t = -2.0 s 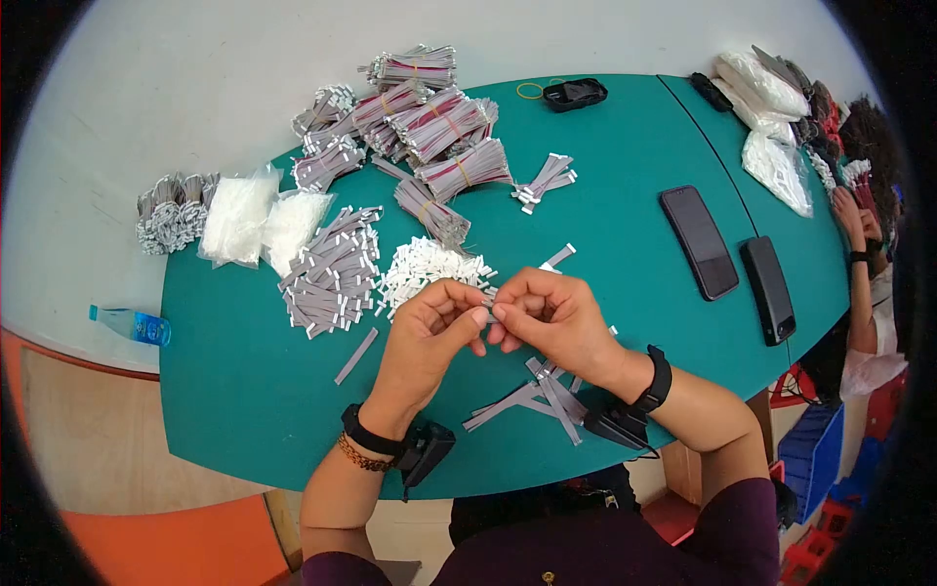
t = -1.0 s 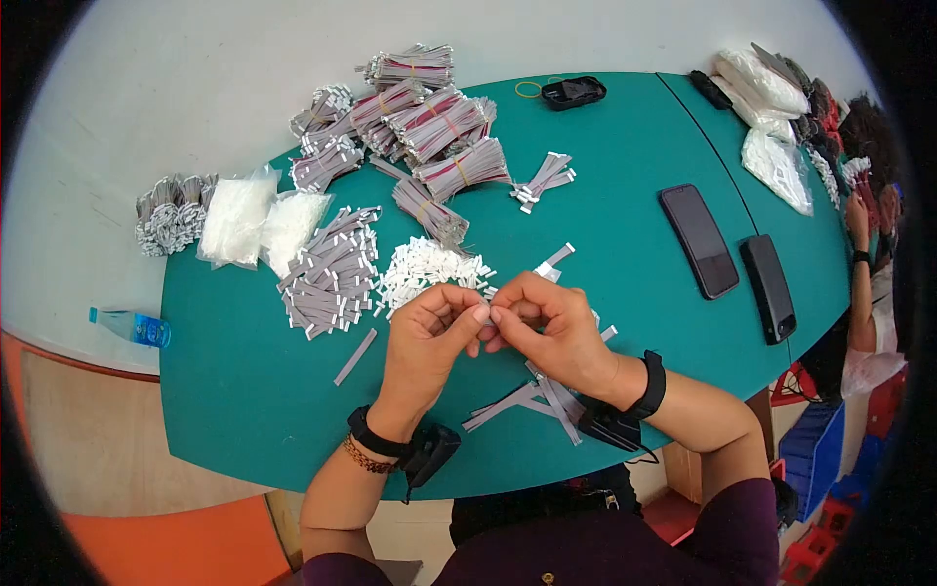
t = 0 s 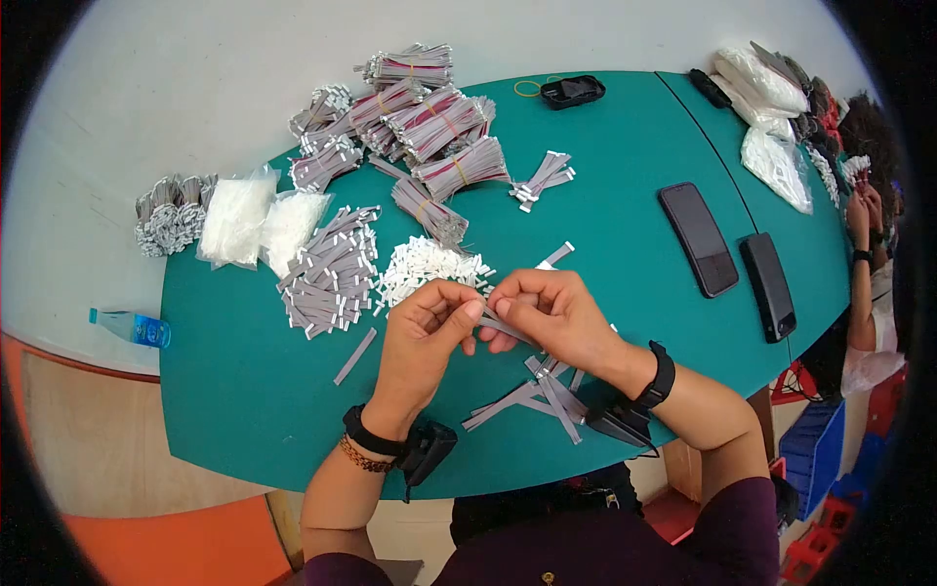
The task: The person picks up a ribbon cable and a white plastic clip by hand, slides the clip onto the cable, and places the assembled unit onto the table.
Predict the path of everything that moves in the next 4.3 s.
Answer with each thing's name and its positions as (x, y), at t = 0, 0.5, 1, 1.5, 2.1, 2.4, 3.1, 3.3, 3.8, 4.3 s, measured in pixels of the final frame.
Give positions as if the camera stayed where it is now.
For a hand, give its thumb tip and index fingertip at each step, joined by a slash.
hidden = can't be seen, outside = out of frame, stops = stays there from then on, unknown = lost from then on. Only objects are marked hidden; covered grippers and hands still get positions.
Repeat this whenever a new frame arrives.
gray ribbon cable: (504, 327) (490, 316) (488, 316) (491, 315) (506, 341) (506, 339) (492, 317) (481, 309) (477, 318) (306, 276)
left hand: (477, 306)/(479, 303) (479, 308)/(483, 301) (478, 303)/(480, 301) (474, 301)/(481, 315) (473, 304)/(478, 322) (474, 305)/(480, 322) (483, 311)/(479, 323) (471, 302)/(470, 312) (467, 303)/(460, 312) (305, 278)/(302, 280)
right hand: (496, 308)/(492, 313) (495, 307)/(496, 313) (493, 306)/(494, 312) (498, 306)/(500, 313) (495, 316)/(498, 323) (496, 316)/(500, 324) (494, 318)/(500, 325) (495, 310)/(499, 318) (488, 315)/(489, 324) (522, 356)/(521, 348)

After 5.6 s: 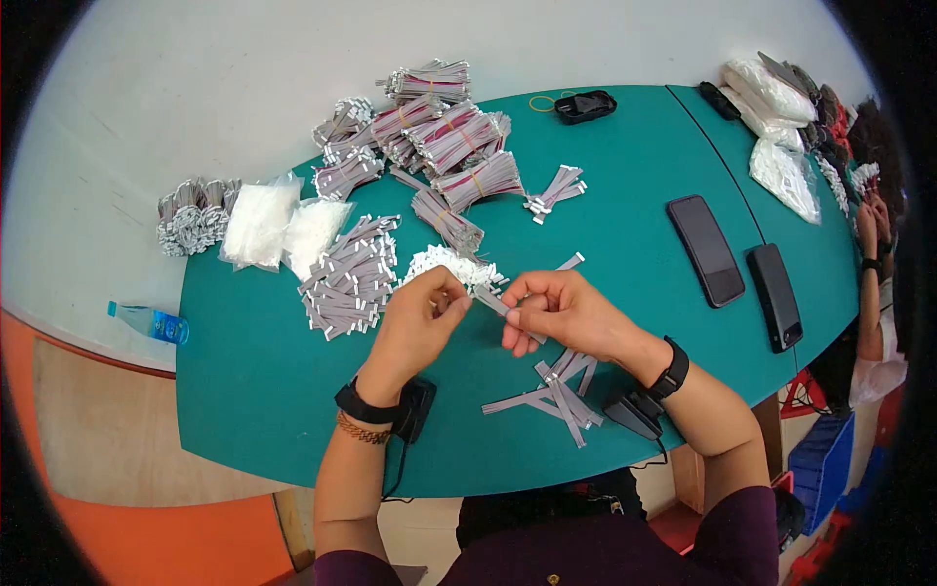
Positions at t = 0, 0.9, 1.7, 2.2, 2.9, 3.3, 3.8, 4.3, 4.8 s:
left hand: (463, 305)/(458, 301) (477, 307)/(478, 298) (487, 317)/(485, 308) (492, 319)/(490, 310) (491, 318)/(490, 314) (491, 315)/(491, 310) (489, 314)/(489, 309) (476, 305)/(486, 296) (470, 306)/(481, 300)

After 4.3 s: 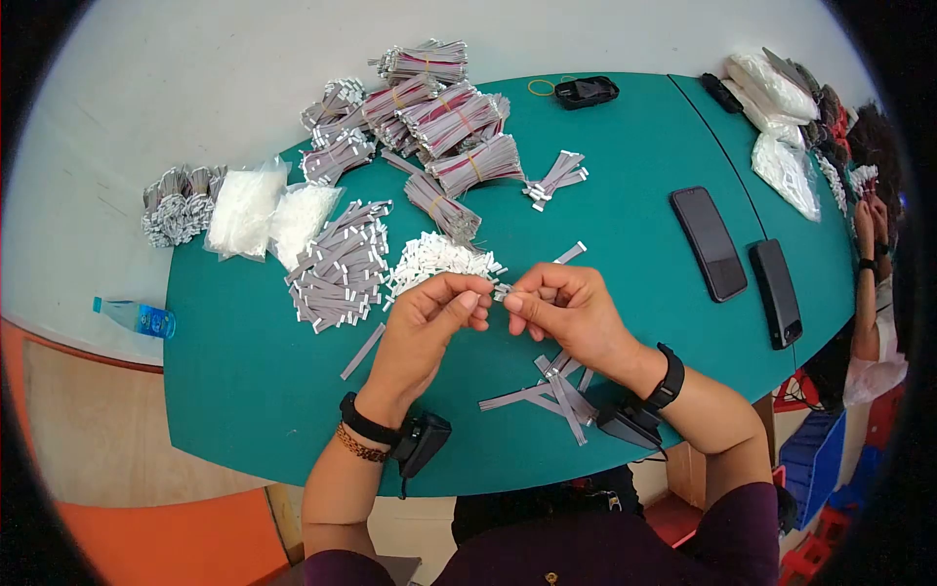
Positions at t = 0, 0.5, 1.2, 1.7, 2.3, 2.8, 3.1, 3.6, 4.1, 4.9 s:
right hand: (513, 301)/(513, 310) (511, 305)/(511, 314) (505, 318)/(509, 329) (506, 318)/(509, 328) (505, 317)/(509, 328) (506, 318)/(514, 329) stops

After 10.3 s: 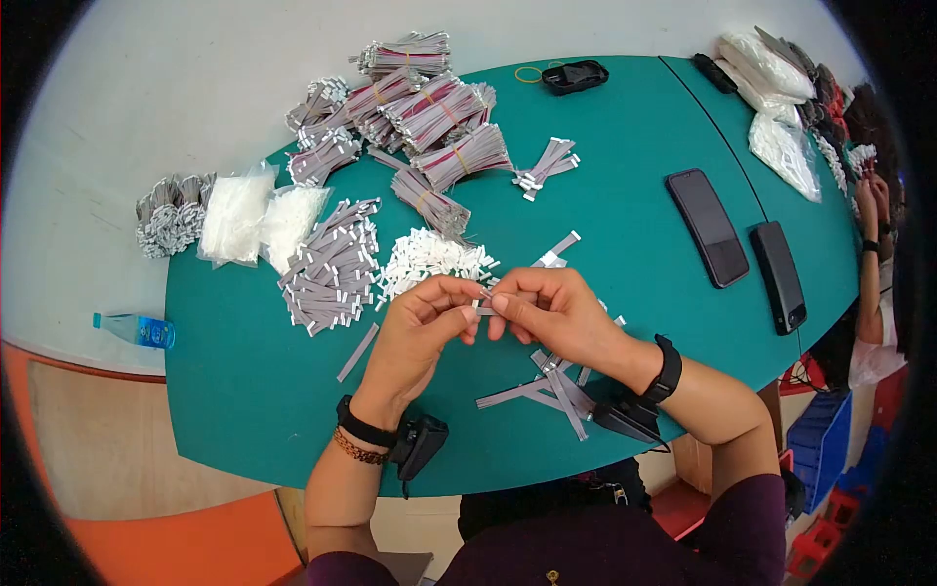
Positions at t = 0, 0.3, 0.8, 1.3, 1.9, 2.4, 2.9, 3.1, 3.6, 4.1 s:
gray ribbon cable: (489, 302) (491, 305) (492, 306) (491, 309) (489, 301) (489, 306) (488, 309) (488, 309) (493, 303) (514, 340)
left hand: (476, 310)/(482, 294) (480, 311)/(481, 296) (481, 304)/(480, 301) (482, 302)/(480, 298) (484, 304)/(484, 297) (481, 306)/(481, 297) (478, 303)/(480, 296) (480, 304)/(481, 297) (476, 300)/(484, 307) (477, 304)/(481, 320)

